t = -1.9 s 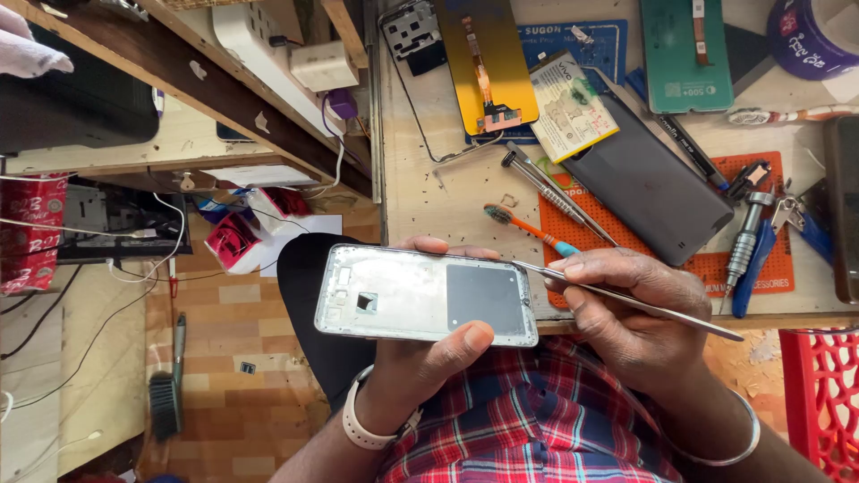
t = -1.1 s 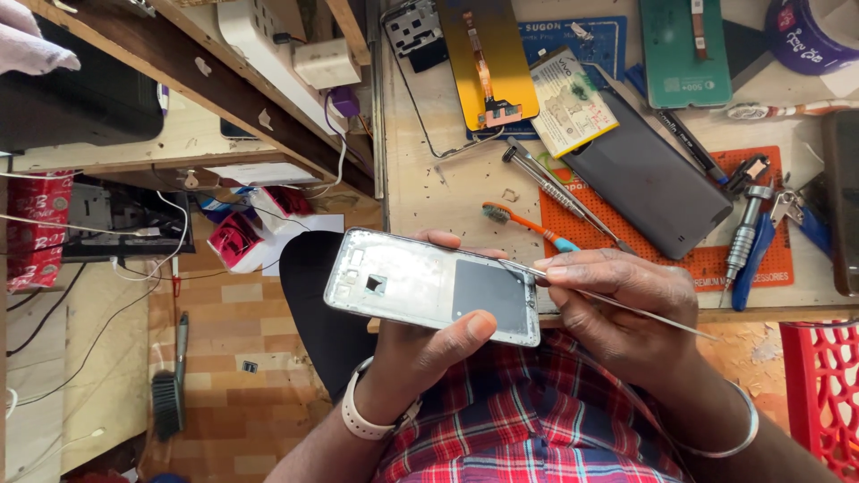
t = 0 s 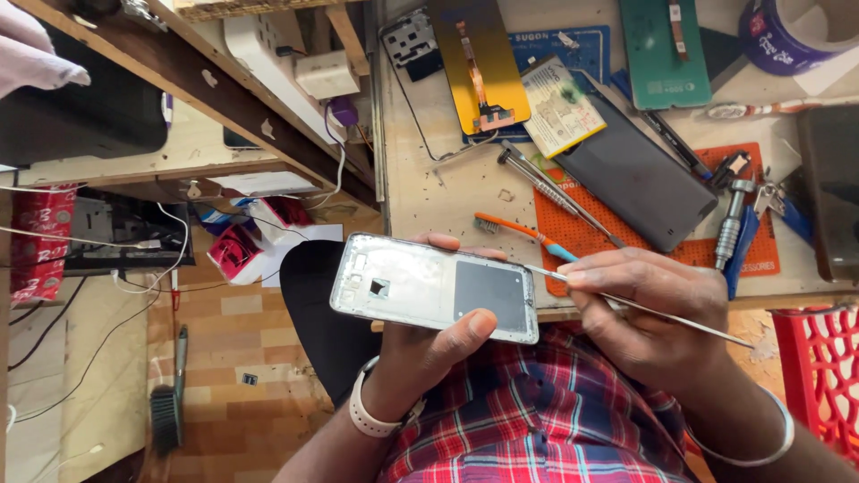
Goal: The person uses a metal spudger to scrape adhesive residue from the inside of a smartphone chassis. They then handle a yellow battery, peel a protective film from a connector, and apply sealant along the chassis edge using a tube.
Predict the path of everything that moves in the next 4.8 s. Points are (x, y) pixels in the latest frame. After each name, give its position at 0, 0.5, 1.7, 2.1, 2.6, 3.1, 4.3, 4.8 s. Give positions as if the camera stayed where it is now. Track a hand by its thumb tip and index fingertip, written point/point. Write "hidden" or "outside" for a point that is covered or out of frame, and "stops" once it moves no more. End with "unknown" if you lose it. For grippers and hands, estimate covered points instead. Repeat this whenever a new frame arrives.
metal tweezer-like spudger: (636, 306) (611, 312) (612, 310) (620, 312) (613, 309) (593, 313) (615, 312) (613, 316)
left hand: (488, 320)/(456, 245) (491, 320)/(455, 244) (485, 318)/(453, 247) (484, 318)/(450, 244) (488, 319)/(453, 244) (480, 320)/(451, 243) (449, 308)/(438, 237) (452, 304)/(438, 235)
right hand: (578, 288)/(572, 271) (552, 293)/(551, 280) (553, 294)/(549, 277) (554, 292)/(553, 279) (546, 289)/(547, 272) (540, 300)/(534, 277) (555, 295)/(559, 275) (553, 301)/(553, 282)

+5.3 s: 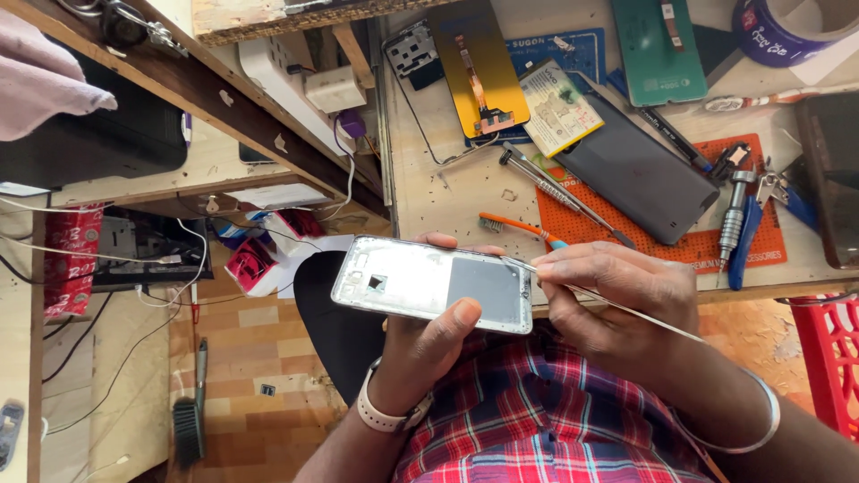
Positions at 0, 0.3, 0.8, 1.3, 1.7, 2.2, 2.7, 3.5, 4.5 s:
silver smartphone chassis: (432, 284) (436, 287) (436, 290) (440, 291) (441, 290) (438, 292) (441, 293) (441, 293) (449, 291)
metal tweezer-like spudger: (603, 299) (616, 304) (608, 310) (632, 313) (628, 312) (601, 315) (633, 307) (675, 307) (564, 272)
left hand: (470, 308)/(453, 241) (477, 315)/(454, 242) (485, 316)/(451, 246) (493, 322)/(458, 246) (493, 319)/(458, 249) (489, 323)/(455, 249) (493, 321)/(457, 250) (486, 324)/(461, 250) (499, 326)/(467, 248)
right hand: (548, 286)/(547, 270) (549, 284)/(547, 267) (556, 298)/(552, 277) (570, 293)/(566, 275) (566, 290)/(559, 273) (546, 299)/(547, 278) (566, 287)/(559, 269) (608, 286)/(609, 271) (542, 280)/(528, 260)

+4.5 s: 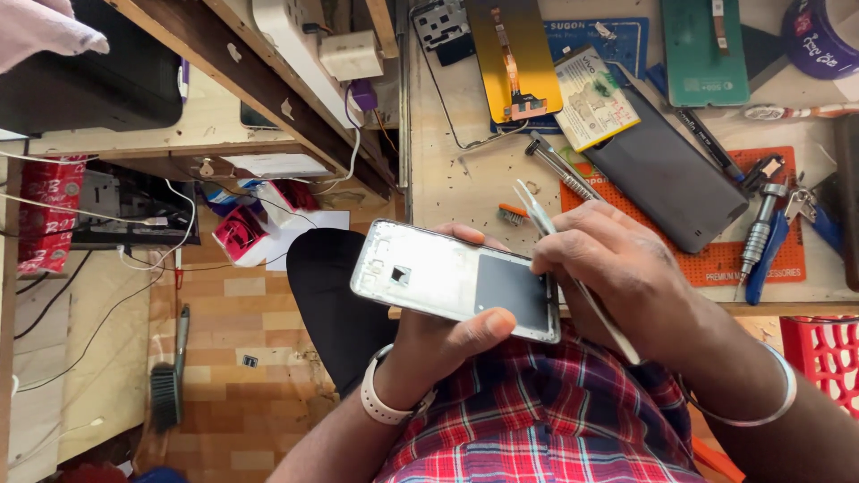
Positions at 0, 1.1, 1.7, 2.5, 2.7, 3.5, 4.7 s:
metal tweezer-like spudger: (577, 272) (564, 265) (644, 236) (650, 288) (653, 288) (657, 289) (617, 312)
left hand: (508, 322)/(477, 238) (509, 323)/(481, 232) (485, 305)/(476, 228) (521, 312)/(475, 231) (520, 313)/(477, 230) (514, 316)/(473, 233) (498, 313)/(472, 234)
right hand: (552, 277)/(542, 256) (552, 280)/(548, 262) (624, 224)/(602, 186) (596, 275)/(605, 258) (598, 271)/(610, 253) (603, 271)/(616, 256) (563, 294)/(577, 278)

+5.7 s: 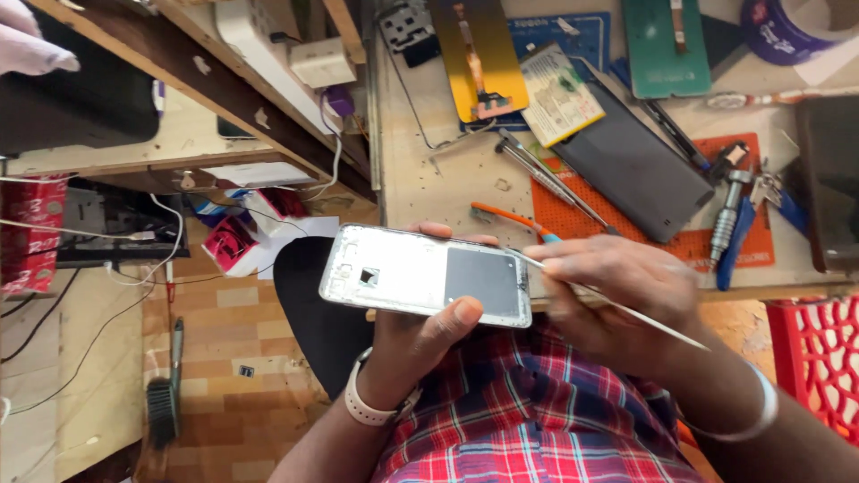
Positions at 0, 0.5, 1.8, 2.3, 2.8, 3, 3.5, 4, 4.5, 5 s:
silver smartphone chassis: (427, 276) (430, 274) (435, 274) (427, 275) (429, 277) (438, 278) (441, 274) (453, 277) (461, 283) (477, 288)
metal tweezer-like spudger: (607, 299) (603, 295) (605, 297) (610, 278) (563, 246) (566, 243) (614, 174) (558, 243) (552, 194) (522, 215)
left hand: (474, 309)/(445, 232) (475, 305)/(449, 229) (488, 308)/(453, 232) (473, 306)/(447, 230) (460, 313)/(452, 230) (480, 315)/(459, 230) (472, 308)/(466, 229) (487, 314)/(473, 232) (483, 319)/(486, 235) (503, 336)/(506, 238)
right hand: (544, 278)/(553, 269) (540, 277)/(549, 268) (543, 275)/(557, 260) (549, 269)/(551, 252) (511, 265)/(513, 257) (512, 256)/(522, 248) (577, 184)/(579, 211) (507, 257)/(516, 251) (528, 211)/(542, 222) (464, 217)/(473, 212)

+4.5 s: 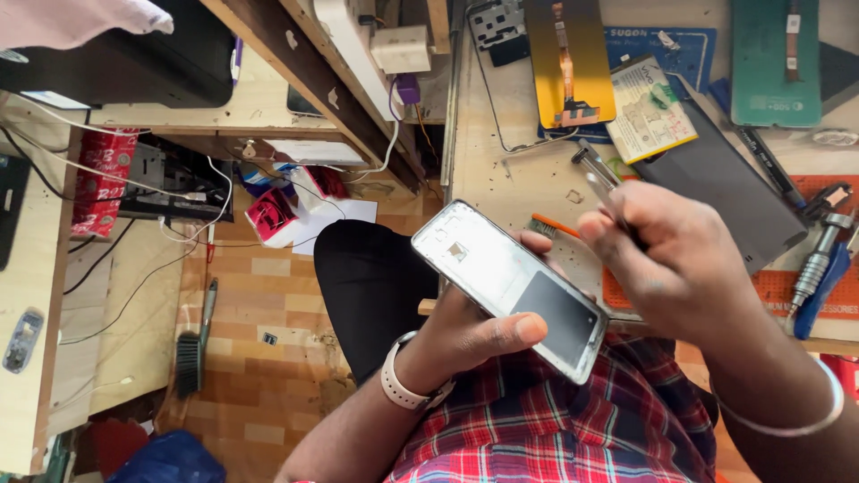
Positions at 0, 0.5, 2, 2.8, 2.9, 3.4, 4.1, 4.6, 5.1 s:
silver smartphone chassis: (510, 290) (526, 297) (526, 298) (528, 290) (528, 291) (551, 312) (561, 309) stops
metal tweezer-like spudger: (617, 212) (586, 230) (626, 189) (613, 269) (600, 265) (614, 277) (622, 295) (616, 295) (618, 300)
left hand: (534, 330)/(540, 244) (550, 350)/(560, 250) (547, 345)/(567, 278) (541, 346)/(541, 250) (537, 348)/(530, 238) (512, 327)/(515, 235) (552, 314)/(509, 236) (548, 322)/(506, 238) (551, 322)/(506, 239)
right hand: (589, 226)/(601, 239) (524, 223)/(534, 220) (581, 171)/(591, 201) (603, 282)/(596, 269) (598, 287)/(595, 269) (620, 295)/(617, 275) (617, 299)/(627, 283) (611, 300)/(620, 288) (611, 302)/(623, 293)

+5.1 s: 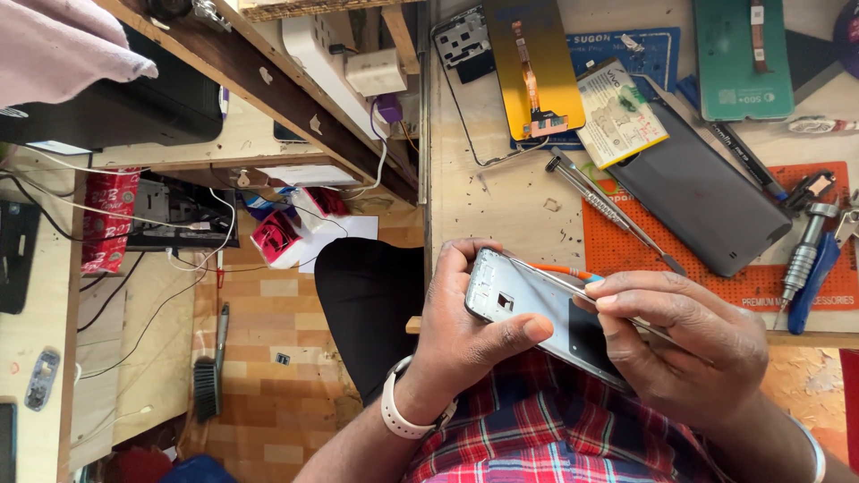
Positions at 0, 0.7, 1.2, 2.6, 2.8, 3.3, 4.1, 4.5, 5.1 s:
silver smartphone chassis: (553, 318) (564, 316) (535, 326) (535, 327) (536, 328) (528, 328) (500, 342) (461, 350) (446, 344)
metal tweezer-like spudger: (607, 305) (628, 284) (644, 251) (619, 280) (611, 293) (591, 300) (593, 268) (585, 277) (566, 265)
left hand: (538, 332)/(495, 249) (556, 350)/(498, 256) (486, 303)/(487, 238) (489, 301)/(495, 243) (494, 306)/(496, 248) (481, 301)/(490, 248) (406, 242)/(513, 250) (397, 235)/(522, 273) (411, 223)/(522, 270)
right hand: (601, 306)/(611, 297) (606, 273)/(606, 257) (661, 261)/(665, 244) (578, 278)/(579, 257) (562, 283)/(564, 257) (538, 280)/(537, 258) (541, 259)/(537, 237) (534, 273)/(525, 253) (516, 263)/(497, 245)

